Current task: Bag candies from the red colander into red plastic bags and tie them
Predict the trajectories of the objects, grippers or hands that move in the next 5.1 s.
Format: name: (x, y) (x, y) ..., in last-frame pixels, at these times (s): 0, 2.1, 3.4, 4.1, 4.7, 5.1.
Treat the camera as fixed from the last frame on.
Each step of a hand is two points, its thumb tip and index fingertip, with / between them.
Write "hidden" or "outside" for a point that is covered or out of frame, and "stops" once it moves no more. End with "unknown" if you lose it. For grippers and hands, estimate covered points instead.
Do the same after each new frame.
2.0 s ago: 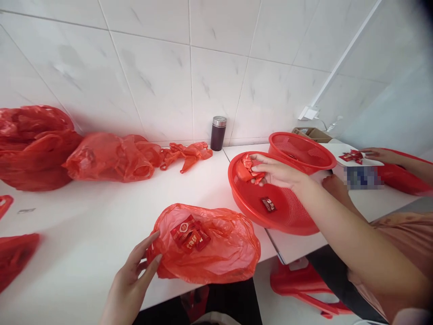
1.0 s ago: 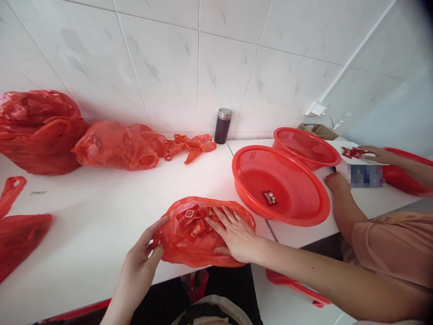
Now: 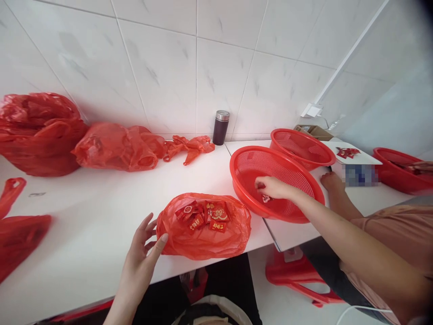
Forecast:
red plastic bag: (204, 226) (174, 181) (154, 210) (160, 217) (168, 204) (180, 202)
left hand: (165, 230)/(152, 213) (113, 134)/(108, 147) (169, 170)/(166, 180) (150, 177)/(160, 174) (150, 179)/(161, 184) (168, 182)/(174, 181)
right hand: (259, 191)/(257, 191) (233, 117)/(236, 110) (169, 163)/(166, 159) (168, 177)/(170, 177) (184, 175)/(183, 177) (189, 179)/(190, 180)

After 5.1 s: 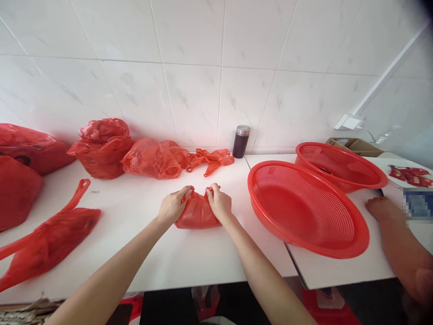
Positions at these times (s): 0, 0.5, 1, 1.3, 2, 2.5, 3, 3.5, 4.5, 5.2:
red plastic bag: (198, 212) (200, 209) (200, 203) (200, 202) (203, 198) (206, 209) (209, 210) (134, 214) (89, 233) (118, 232)
left hand: (189, 192)/(194, 191) (190, 197)/(196, 195) (189, 195)/(193, 190) (193, 184)/(196, 186) (190, 183)/(194, 182) (177, 207)/(188, 203) (205, 198)/(204, 191) (127, 201)/(120, 196) (98, 203)/(92, 200) (98, 228)/(105, 223)
right hand: (208, 191)/(208, 192) (213, 193)/(213, 194) (204, 187)/(213, 189) (203, 195)/(211, 190) (209, 182)/(216, 188) (219, 180)/(217, 184) (214, 180)/(214, 181) (213, 184)/(212, 183) (212, 186)/(212, 187) (211, 186)/(211, 188)

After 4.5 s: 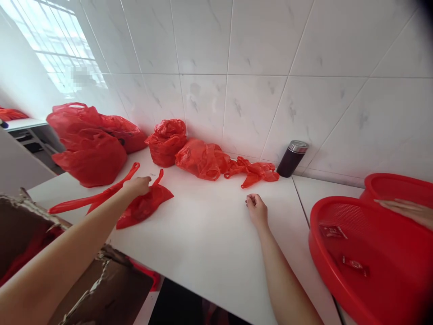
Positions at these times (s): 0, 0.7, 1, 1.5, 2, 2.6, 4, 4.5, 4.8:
red plastic bag: (144, 205) (163, 213) (148, 184) (139, 192) (132, 199) (136, 209) stops
red plastic bag: (260, 172) (260, 172) (260, 172) (260, 172) (260, 172) (252, 187) (260, 247) (240, 229) (238, 221)
left hand: (154, 183)/(151, 180) (150, 204)/(155, 201) (143, 173)/(145, 168) unknown
right hand: (248, 198)/(247, 199) (248, 198)/(247, 199) (248, 198)/(246, 199) (247, 198)/(246, 200) (248, 199)/(246, 199) (235, 213)/(233, 213) (275, 242)/(275, 237) (281, 244)/(283, 242) (244, 244)/(239, 234)

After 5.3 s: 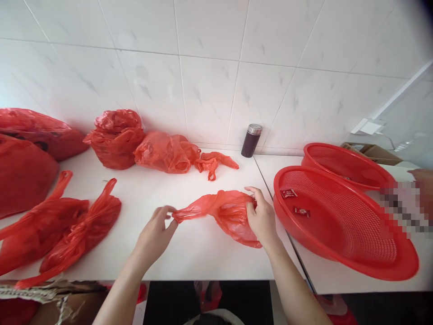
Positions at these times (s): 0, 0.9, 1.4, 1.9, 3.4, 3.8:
red plastic bag: (229, 214) (218, 215) (220, 230) (246, 259) (237, 233) (238, 231)
red candy packet with white lettering: (288, 194) (288, 194) (288, 194) (289, 193) (242, 226) (242, 226)
left hand: (176, 219)/(177, 217) (183, 219)/(193, 205) (186, 219)/(184, 194) (207, 230)/(206, 210) (207, 231)/(196, 205) (208, 229)/(194, 202)
right hand: (252, 202)/(245, 189) (253, 213)/(242, 196) (252, 256)/(230, 234) (304, 207)/(291, 191) (283, 207)/(282, 208) (301, 186)/(292, 180)

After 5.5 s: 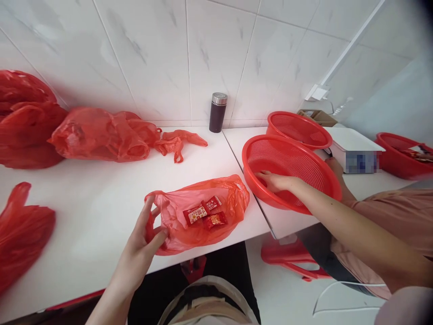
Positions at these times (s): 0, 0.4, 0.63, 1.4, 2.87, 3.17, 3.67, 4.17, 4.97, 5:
red plastic bag: (200, 215) (199, 215) (200, 215) (198, 217) (199, 214) (194, 217) (190, 225) (185, 181) (171, 183) (169, 180)
red candy packet with white lettering: (212, 204) (212, 204) (212, 204) (212, 204) (212, 204) (212, 204) (209, 213) hidden hidden hidden
red candy packet with nut picture: (196, 214) (196, 214) (196, 214) (196, 214) (196, 214) (196, 214) (189, 221) hidden hidden hidden
red and orange candy packet: (215, 220) (215, 220) (215, 220) (215, 220) (215, 220) (215, 220) (192, 232) hidden hidden hidden
small red wrapped candy: hidden (269, 161) (231, 177) (183, 222) hidden hidden hidden hidden hidden hidden
small dark wrapped candy: hidden (274, 190) (272, 185) (266, 162) (206, 230) (206, 230) hidden hidden hidden hidden
left hand: (170, 224)/(151, 195) (167, 222)/(150, 197) (173, 218)/(153, 193) (167, 225)/(148, 200) (161, 234)/(144, 207) (153, 237)/(155, 229) (116, 226)/(112, 224) (27, 83)/(25, 75) (88, 55)/(96, 49) (83, 53)/(92, 46)
right hand: (262, 190)/(254, 177) (261, 166)/(261, 167) (224, 183)/(224, 181) (251, 163)/(256, 163) unknown

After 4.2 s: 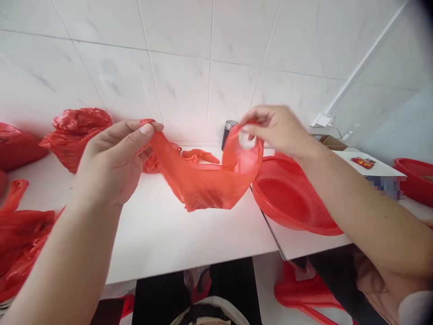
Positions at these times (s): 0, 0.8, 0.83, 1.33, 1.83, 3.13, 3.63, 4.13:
red plastic bag: (208, 183) (195, 188) (193, 186) (183, 174) (186, 192) (188, 197) (187, 202) (193, 199)
left hand: (151, 130)/(152, 128) (167, 113)/(169, 109) (164, 112)/(168, 108) (154, 111)/(156, 105) (200, 140)/(197, 145) (169, 183)/(172, 196) (173, 189)/(175, 182) (174, 195)/(181, 186)
right hand: (249, 124)/(250, 118) (239, 139)/(242, 136) (239, 139)/(242, 136) (237, 134)/(236, 129) (180, 126)/(171, 122) (208, 164)/(216, 169) (192, 186)/(196, 185) (205, 183)/(208, 183)

